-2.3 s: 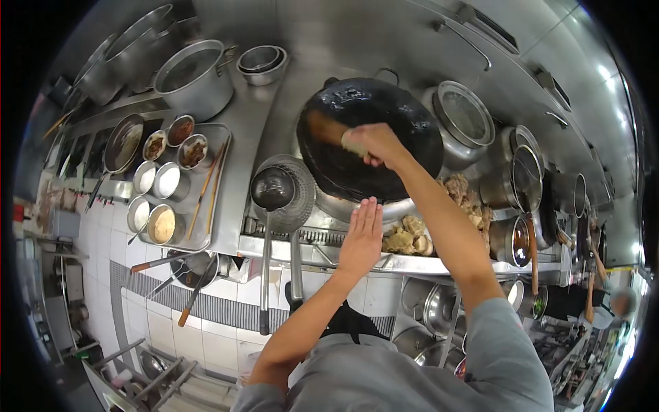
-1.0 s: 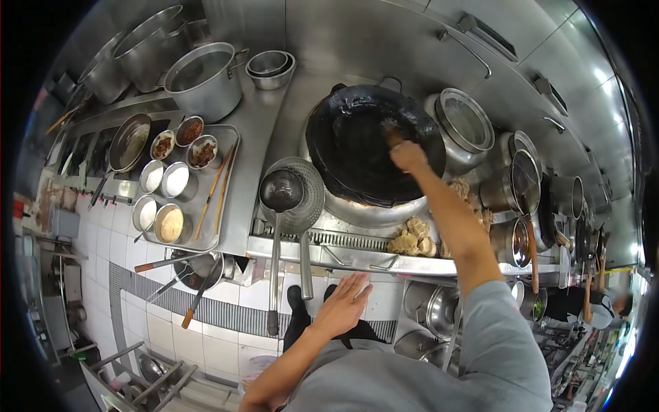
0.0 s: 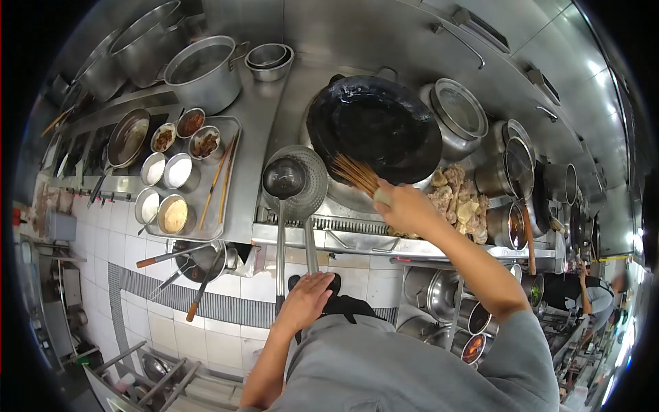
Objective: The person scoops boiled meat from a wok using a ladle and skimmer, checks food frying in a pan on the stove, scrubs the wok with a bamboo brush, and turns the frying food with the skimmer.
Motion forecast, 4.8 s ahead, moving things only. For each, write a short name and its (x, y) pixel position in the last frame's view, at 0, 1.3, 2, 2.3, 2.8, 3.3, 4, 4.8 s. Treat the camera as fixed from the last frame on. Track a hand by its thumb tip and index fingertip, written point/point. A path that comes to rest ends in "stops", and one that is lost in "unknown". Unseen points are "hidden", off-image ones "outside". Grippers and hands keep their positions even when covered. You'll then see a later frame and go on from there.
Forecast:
bamboo wok brush: (364, 179) (355, 167) (414, 153) (362, 128) (452, 112) (448, 117) (426, 155) (415, 165)
right hand: (382, 203)/(384, 191) (367, 179)/(373, 175) (417, 161)/(421, 155) (366, 137)/(366, 141) (444, 131)/(446, 127) (451, 138)/(455, 135) (447, 168)/(447, 156) (430, 175)/(428, 167)

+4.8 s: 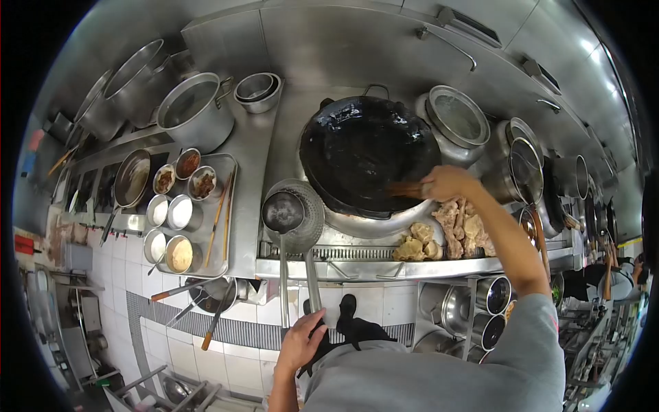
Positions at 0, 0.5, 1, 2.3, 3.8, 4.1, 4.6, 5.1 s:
bamboo wok brush: (410, 190) (318, 120) (381, 205) (420, 201) (409, 144) (354, 166) (385, 130) (424, 153)
left hand: (325, 329)/(323, 312) (313, 331)/(309, 314) (312, 323)/(311, 307) (316, 334)/(315, 317) (330, 323)/(328, 306) (333, 326)/(333, 308) (348, 321)/(348, 301) (370, 239)/(374, 236)
right hand: (426, 198)/(424, 189) (322, 125)/(324, 136) (402, 211)/(398, 197) (437, 208)/(434, 186) (420, 151)/(423, 150) (367, 178)/(366, 169) (391, 142)/(396, 139) (435, 168)/(437, 166)

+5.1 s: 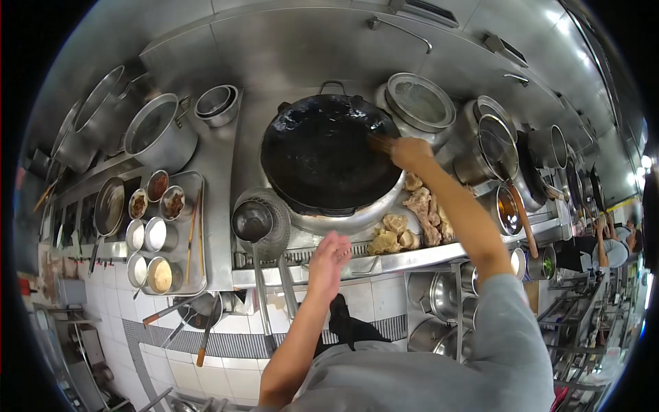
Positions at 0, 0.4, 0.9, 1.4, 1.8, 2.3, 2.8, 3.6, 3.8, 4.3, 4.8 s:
bamboo wok brush: (383, 143) (380, 194) (400, 169) (365, 132) (398, 110) (444, 132) (421, 164) (446, 148) (407, 200) (422, 252) (243, 356)
large black wok: (332, 152) (332, 152) (334, 154) (332, 152) (362, 131) (402, 133) (355, 151) (334, 149) (322, 148) stops
left hand: (333, 238)/(339, 234) (323, 212)/(332, 210) (316, 205)/(331, 209) (320, 211)/(335, 217) (372, 212)/(370, 220) (406, 233)/(393, 233) (325, 220)/(338, 227) (316, 202)/(322, 206) (332, 210)/(334, 214) (295, 372)/(304, 361) unknown
right hand: (395, 156)/(399, 154) (402, 200)/(397, 191) (417, 186)/(418, 169) (380, 142)/(380, 134) (410, 110)/(403, 117) (463, 135)/(445, 137) (437, 191)/(436, 176) (440, 193)/(459, 168) (415, 233)/(432, 212) (411, 290)/(428, 273) unknown

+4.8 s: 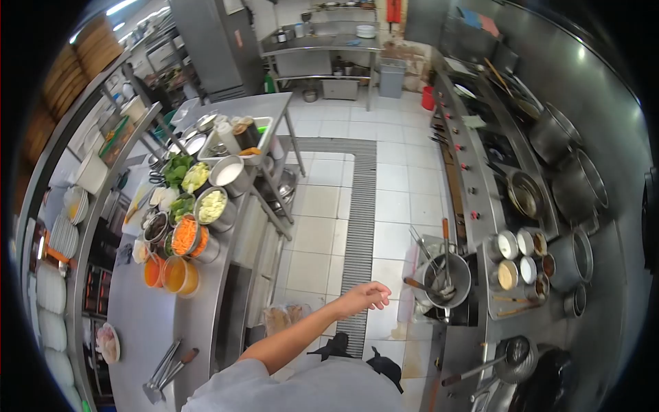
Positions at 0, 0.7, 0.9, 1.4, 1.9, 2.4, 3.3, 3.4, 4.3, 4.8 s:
bamboo wok brush: (482, 376) (401, 166) (371, 126) (409, 199) (403, 166) (341, 45) hidden hidden hidden hidden

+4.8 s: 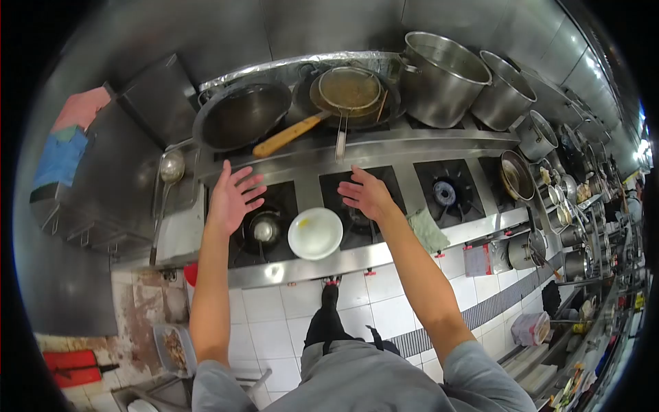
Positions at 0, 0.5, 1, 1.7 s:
metal-handled fine mesh skimmer: (346, 103) (357, 91) (388, 64) (384, 87)
golden fried food pieces: (349, 99) (345, 83) (352, 78) (353, 80)
left hand: (227, 164)/(254, 172) (297, 139)/(298, 142) (313, 140)/(311, 141) (319, 144)/(316, 146)
right hand: (355, 167)/(350, 177) (366, 118)/(362, 129) (418, 119)/(422, 131) (415, 131)/(417, 142)

